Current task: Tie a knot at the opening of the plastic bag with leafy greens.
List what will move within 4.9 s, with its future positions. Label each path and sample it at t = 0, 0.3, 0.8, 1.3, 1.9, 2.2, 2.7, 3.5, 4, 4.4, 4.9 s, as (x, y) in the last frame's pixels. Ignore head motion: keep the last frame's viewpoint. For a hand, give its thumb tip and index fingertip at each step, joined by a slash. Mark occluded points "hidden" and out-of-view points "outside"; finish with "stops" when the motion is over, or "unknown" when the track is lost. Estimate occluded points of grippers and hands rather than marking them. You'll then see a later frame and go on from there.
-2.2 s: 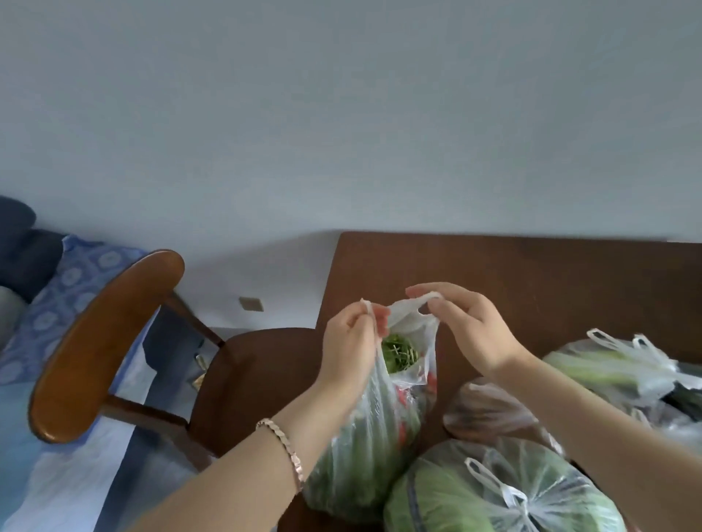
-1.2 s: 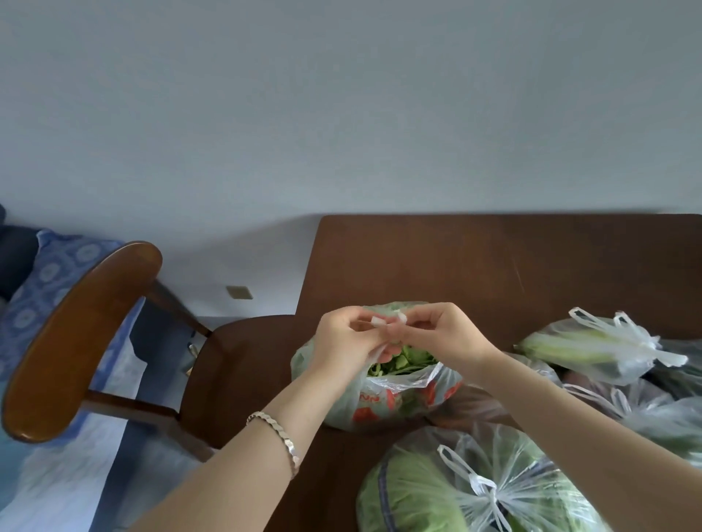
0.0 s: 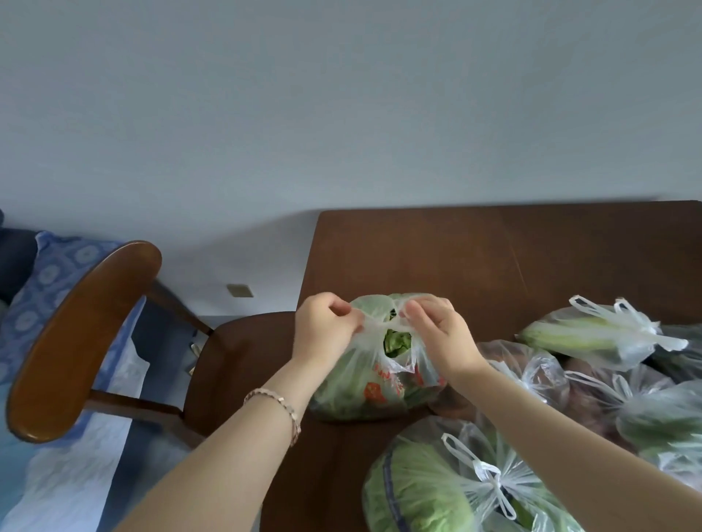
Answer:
red-printed bag of leafy greens: (375, 362) (379, 361) (373, 351) (377, 352) (377, 362) (376, 362) (373, 362) (373, 369) (372, 374) (371, 375) (369, 382)
left hand: (355, 310)/(356, 315) (311, 332)/(308, 337) (385, 296)/(394, 323) (364, 285)/(395, 291) (391, 304)/(398, 300) (399, 330)/(398, 333) (388, 326)/(387, 334) (386, 340)/(383, 343) (383, 342)/(385, 354) (379, 349)/(380, 366) (389, 356)/(382, 352)
right hand: (410, 301)/(410, 327) (444, 351)/(459, 375) (397, 275)/(392, 294) (390, 311)/(383, 328) (384, 329)/(404, 354) (400, 323)/(393, 345) (391, 336)/(390, 320) (393, 355)/(394, 352) (387, 350)/(396, 362) (390, 373)/(395, 386) (429, 338)/(427, 339)

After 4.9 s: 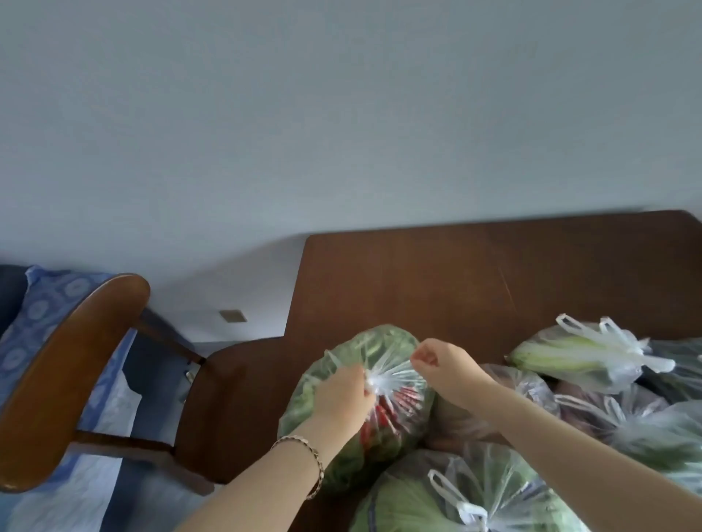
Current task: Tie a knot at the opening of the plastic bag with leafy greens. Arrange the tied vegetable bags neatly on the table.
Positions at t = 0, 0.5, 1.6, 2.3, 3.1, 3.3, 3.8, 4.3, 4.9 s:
red-printed bag of leafy greens: (358, 404) (339, 286) (330, 261) stops
small bag of brown root vegetables: (499, 408) (499, 408) (501, 398) (412, 249) (402, 247) stops
narrow bag of pale green vegetables: (581, 354) (581, 354) (569, 343) (477, 254) (455, 236) stops
bag of two cabbages: (466, 496) (466, 496) (466, 496) (466, 496) (466, 496) (466, 496) (439, 512) (429, 499) (323, 409)
bag of slender dark green vegetables: (655, 450) (655, 450) (655, 450) (655, 450) (655, 450) (655, 450) (684, 481) (606, 441) (437, 368)
left hand: (373, 378)/(366, 374) (338, 243)/(337, 250) (506, 403)/(497, 403) (403, 220)/(405, 223) (444, 273)/(430, 258) (510, 371)/(482, 371) (462, 496)/(464, 488) (450, 462)/(443, 476) (317, 353)/(319, 375)
right hand: (412, 358)/(410, 360) (428, 287)/(423, 292) (588, 347)/(570, 328) (490, 199)/(483, 205) (478, 240)/(470, 230) (546, 351)/(553, 341) (634, 457)/(641, 431) (578, 359)/(562, 351) (414, 376)/(464, 350)

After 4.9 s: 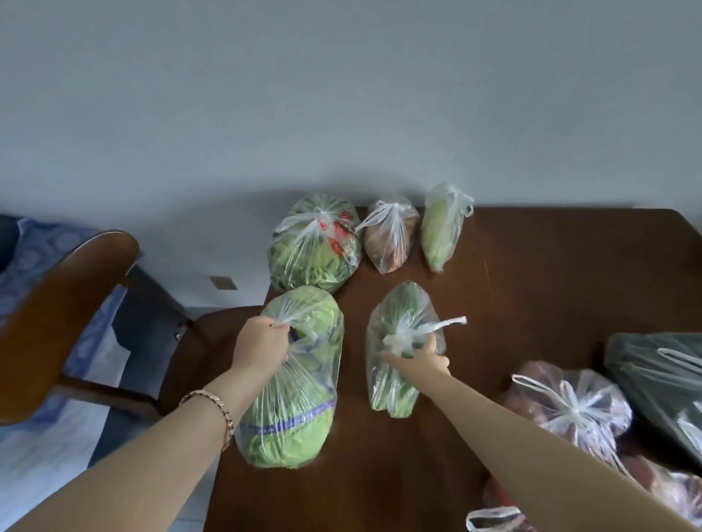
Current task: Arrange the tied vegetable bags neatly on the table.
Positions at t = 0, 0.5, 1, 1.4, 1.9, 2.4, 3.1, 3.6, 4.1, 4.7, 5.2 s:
bag of two cabbages: (291, 378) (279, 344) (277, 345) (261, 336) stops
bag of slender dark green vegetables: (403, 349) (350, 318) stops
small bag of tomatoes: (499, 510) (499, 510) (499, 510) (499, 510) (495, 519) (494, 489) (401, 289) (396, 283) stops
bag of red onions: (568, 408) (568, 408) (568, 408) (568, 408) (548, 406) (538, 405) (457, 298) stops
large bag of tomatoes: (664, 488) (664, 488) (664, 488) (664, 488) (664, 488) (664, 488) (664, 488) (664, 488) (646, 522) outside (475, 424)
small bag of pale potatoes: outside outside outside outside outside outside outside outside outside outside (594, 454)
left hand: (283, 322)/(282, 342) (267, 294)/(266, 305) (298, 309)/(263, 291) (371, 337)/(355, 295) (555, 512)/(552, 461) (507, 457)/(505, 459) (398, 257)/(402, 258) (482, 347)/(479, 319) outside/(666, 507) outside (483, 415)/(487, 413)
right hand: (377, 352)/(430, 334) (347, 319)/(371, 306) (413, 358)/(413, 355) (495, 371)/(486, 371) (571, 423)/(567, 386) (560, 390)/(561, 384) (468, 270)/(472, 275) (521, 321)/(510, 320) outside outside (601, 450)/(603, 447)

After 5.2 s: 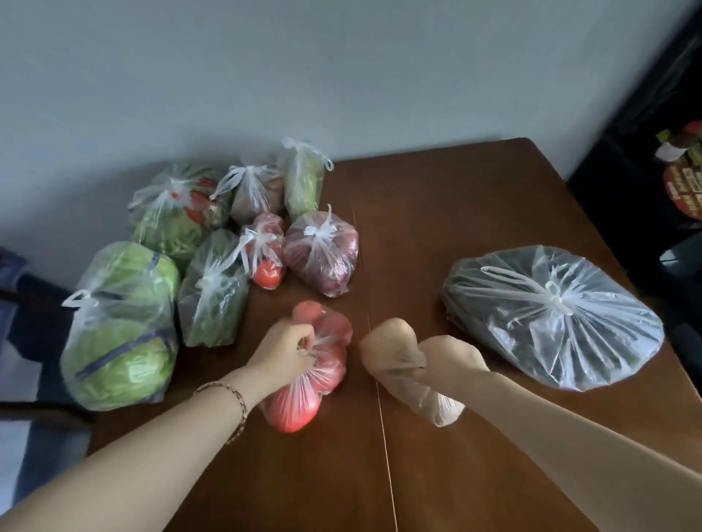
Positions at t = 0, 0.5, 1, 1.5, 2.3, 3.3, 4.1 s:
large bag of tomatoes: (306, 366) (272, 317) (263, 312) stops
small bag of pale potatoes: (408, 371) (346, 359) (218, 388) (223, 376) (199, 371) (199, 371) hidden
large bag of dark vegetables: (552, 316) (552, 316) (552, 316) (552, 316) (517, 323) (501, 316) (384, 214)
left hand: (310, 357)/(305, 355) (248, 303)/(250, 307) (187, 358)/(187, 350) (219, 388)/(192, 345) (418, 285)/(410, 290) (438, 247)/(432, 256) (350, 250)/(330, 218)
right hand: (411, 366)/(418, 363) (348, 350)/(349, 355) (228, 376)/(227, 378) (228, 378)/(262, 387) (511, 287)/(523, 259) (523, 260)/(551, 255) (392, 156)/(389, 160)

